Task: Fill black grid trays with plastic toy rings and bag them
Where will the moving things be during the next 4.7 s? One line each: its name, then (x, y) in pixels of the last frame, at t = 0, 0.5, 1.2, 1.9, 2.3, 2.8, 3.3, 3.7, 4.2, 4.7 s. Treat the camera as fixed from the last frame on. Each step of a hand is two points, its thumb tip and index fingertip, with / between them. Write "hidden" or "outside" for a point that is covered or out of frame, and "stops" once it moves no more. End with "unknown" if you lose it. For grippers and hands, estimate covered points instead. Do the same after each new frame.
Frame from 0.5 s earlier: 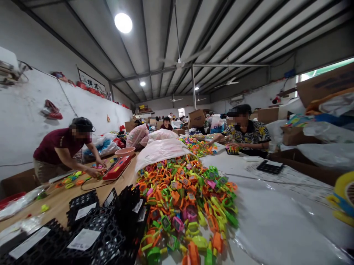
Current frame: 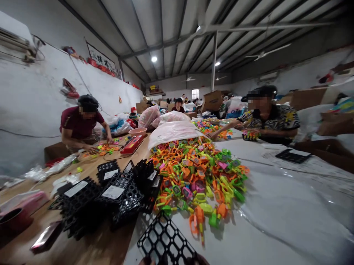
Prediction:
black grid tray: hidden (160, 258) outside outside outside outside outside outside outside outside
orange toy ring: hidden hidden (205, 221) (163, 221) stops
green toy ring: hidden hidden hidden hidden hidden (183, 204) (171, 219) (168, 220) stops
orange toy ring: hidden hidden (189, 224) (189, 224) (189, 224) (189, 224) (189, 224) (189, 224) (186, 216) (182, 212)

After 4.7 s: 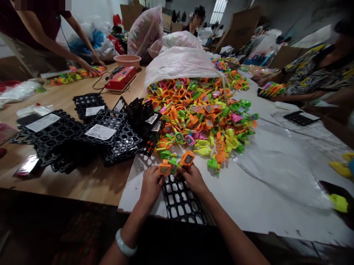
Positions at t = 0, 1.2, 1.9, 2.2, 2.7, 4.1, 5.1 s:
black grid tray: (183, 199) (180, 198) (178, 190) (177, 186) (180, 199) (183, 196) (181, 198)
orange toy ring: (187, 159) (181, 164) stops
green toy ring: hidden (198, 160) (188, 162) stops
yellow toy ring: hidden hidden hidden (199, 155) (201, 159) (206, 161) (191, 161)
right hand: (177, 167)/(178, 167) (183, 167)/(184, 167) (193, 158)/(192, 157) (200, 164)/(201, 161) (190, 166)/(189, 166) (197, 169)/(198, 169) (187, 166)/(184, 164)

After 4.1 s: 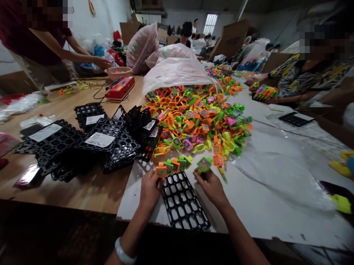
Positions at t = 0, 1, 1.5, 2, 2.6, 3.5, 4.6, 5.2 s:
yellow toy ring: (204, 165) (189, 165) (191, 163) stops
green toy ring: hidden hidden (218, 161) (175, 181) (165, 184) (167, 182) stops
orange toy ring: hidden hidden hidden (219, 161) (219, 161) (201, 176) (182, 180) (176, 178)
left hand: (161, 178)/(164, 174) (161, 177)/(164, 174) (161, 179)/(165, 175) (159, 180)/(165, 177) (159, 181)/(165, 178) (161, 188)/(165, 187) stops
right hand: (196, 173)/(197, 173) (186, 171)/(183, 169) (200, 167)/(202, 170) (164, 188)/(163, 185) (162, 185)/(159, 182) (187, 184)/(190, 182) (176, 188)/(175, 191) (207, 168)/(205, 167)

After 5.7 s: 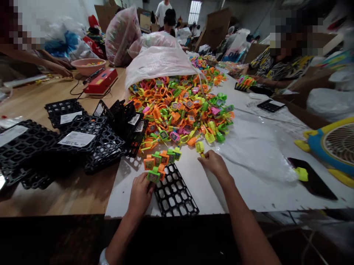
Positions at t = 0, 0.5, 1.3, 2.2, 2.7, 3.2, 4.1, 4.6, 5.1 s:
yellow toy ring: (200, 148) (176, 169) (171, 167) (168, 170) stops
orange toy ring: (192, 142) (192, 142) (192, 142) (202, 147) (180, 170) (176, 166) (171, 168) stops
yellow toy ring: hidden hidden hidden hidden hidden hidden (195, 148) (187, 162) (179, 165)
left hand: (153, 181)/(157, 177) (153, 182)/(157, 178) (151, 182)/(156, 178) (152, 182)/(157, 178) (152, 182)/(156, 177) (154, 182)/(156, 177) (148, 170)/(147, 157) (176, 161)/(175, 147) (175, 162)/(173, 148)
right hand: (201, 159)/(205, 160) (165, 175)/(165, 174) (171, 176)/(167, 173) (192, 153)/(192, 152) (175, 173)/(170, 170) (174, 174)/(166, 169) (187, 157)/(190, 156) (177, 169)/(175, 165) (174, 172)/(172, 169)

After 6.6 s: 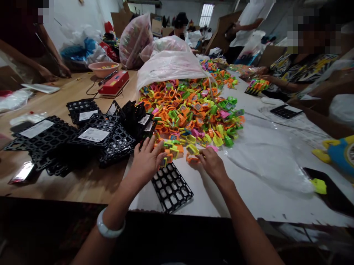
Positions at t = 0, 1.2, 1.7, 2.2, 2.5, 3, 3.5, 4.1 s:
black grid tray: (170, 187) (172, 184) (171, 186) (177, 181) stops
yellow toy ring: (193, 149) (158, 177) stops
orange toy ring: (192, 158) (192, 158) (195, 158) (197, 162) (193, 186) (190, 190) (184, 192) (189, 203)
left hand: (164, 153)/(163, 142) (164, 153)/(162, 144) (166, 155)/(162, 142) (178, 181)/(180, 170) (186, 181)/(187, 172) (181, 180)/(182, 178) (184, 189)/(185, 192) (187, 197)/(188, 203)
right hand: (198, 153)/(198, 156) (155, 180)/(151, 176) (200, 162)/(196, 157) (206, 166)/(203, 163) (201, 187)/(197, 181) (199, 193)/(194, 184) (193, 196)/(187, 191) (189, 194)/(185, 192)

